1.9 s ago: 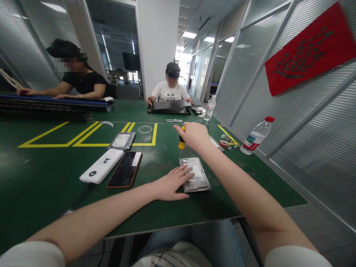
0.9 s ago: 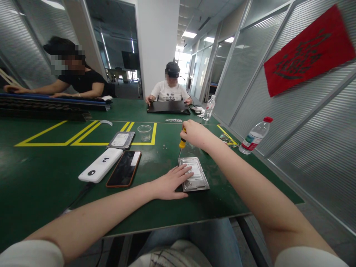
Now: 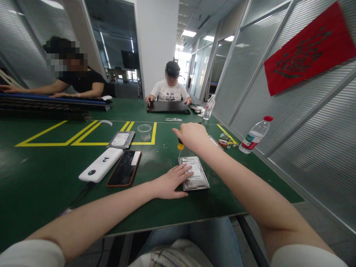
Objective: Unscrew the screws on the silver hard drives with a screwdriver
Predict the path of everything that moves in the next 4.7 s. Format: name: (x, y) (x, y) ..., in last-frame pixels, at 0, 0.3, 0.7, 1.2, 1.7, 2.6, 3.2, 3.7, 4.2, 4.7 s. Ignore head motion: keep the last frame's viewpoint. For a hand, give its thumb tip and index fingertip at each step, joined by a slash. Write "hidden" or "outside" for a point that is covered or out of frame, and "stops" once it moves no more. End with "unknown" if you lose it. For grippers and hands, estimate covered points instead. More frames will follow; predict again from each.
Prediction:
right hand: (175, 130)/(181, 133) (177, 130)/(181, 131) (180, 134)/(181, 132) (180, 134)/(176, 132) (177, 125)/(185, 128) (182, 131)/(181, 130) (182, 125)/(186, 126) (183, 130)/(185, 129) (185, 131)/(187, 131) (186, 131)/(187, 132)

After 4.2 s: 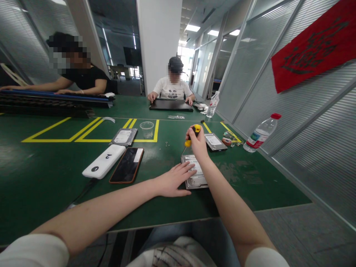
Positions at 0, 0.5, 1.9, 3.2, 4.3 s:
right hand: (190, 128)/(191, 129) (190, 128)/(192, 129) (191, 129)/(192, 129) (182, 124)/(189, 126) (182, 127)/(188, 129)

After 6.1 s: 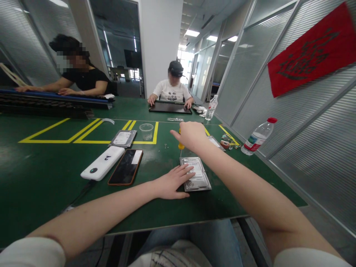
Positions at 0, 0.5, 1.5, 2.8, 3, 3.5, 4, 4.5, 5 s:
yellow and black screwdriver: (181, 144) (185, 144) (185, 141) (186, 142) (185, 141) (204, 136) (214, 141) (212, 147) (212, 149)
silver hard drive: (195, 174) (195, 173) (195, 173) (195, 174) (195, 174) (195, 173) (195, 171) (193, 166) (193, 166)
left hand: (188, 198)/(196, 174) (188, 198)/(196, 174) (189, 197)/(197, 174) (189, 197)/(197, 174) (189, 198)/(197, 174) (188, 197)/(197, 174) (189, 193)/(196, 172) (188, 185)/(193, 167) unknown
right hand: (174, 131)/(181, 130) (186, 139)/(182, 136) (185, 133)/(184, 130) (185, 131)/(190, 129) (190, 129)/(186, 128) (212, 123)/(206, 119) (222, 129)/(220, 129) (219, 132)/(217, 133) (218, 132)/(216, 133)

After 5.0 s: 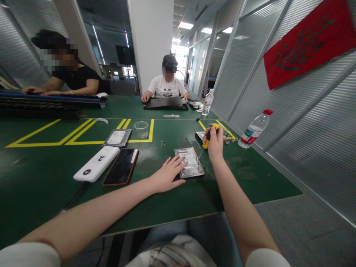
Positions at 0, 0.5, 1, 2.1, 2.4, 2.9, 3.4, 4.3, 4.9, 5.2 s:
yellow and black screwdriver: (206, 143) (206, 142) (206, 141) (206, 141) (204, 141) (205, 141) (206, 141) (186, 146) (182, 144) (179, 142)
right hand: (212, 126)/(210, 127) (211, 126)/(210, 127) (217, 125)/(210, 127) (217, 126)/(209, 126) (211, 127)/(209, 128) (211, 127)/(207, 127) (214, 126)/(211, 125) (189, 133)/(188, 131) (185, 132)/(185, 129) (184, 128)/(178, 127)

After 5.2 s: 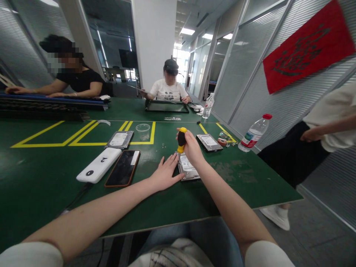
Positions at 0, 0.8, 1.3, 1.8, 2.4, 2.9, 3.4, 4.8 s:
yellow and black screwdriver: (181, 145) (184, 147) (184, 146) (184, 147) (182, 147) (183, 148) (183, 146) (191, 160)
right hand: (186, 131)/(180, 131) (187, 133)/(185, 134) (188, 133)/(185, 133) (186, 134)/(186, 132) (182, 136)/(180, 132) (182, 137)/(185, 134) (187, 135)/(182, 129) (198, 144)/(190, 143)

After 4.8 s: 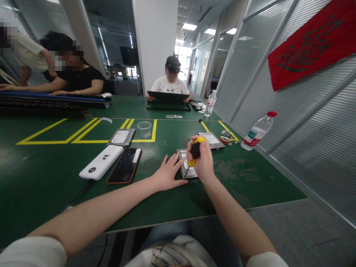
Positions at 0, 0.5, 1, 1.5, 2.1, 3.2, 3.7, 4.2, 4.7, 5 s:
yellow and black screwdriver: (193, 157) (191, 158) (192, 159) (193, 161) (188, 158) (212, 154) (223, 152) (224, 157) stops
right hand: (200, 141)/(192, 140) (198, 143)/(191, 141) (203, 143)/(197, 138) (194, 146)/(196, 141) (194, 145)/(188, 142) unknown

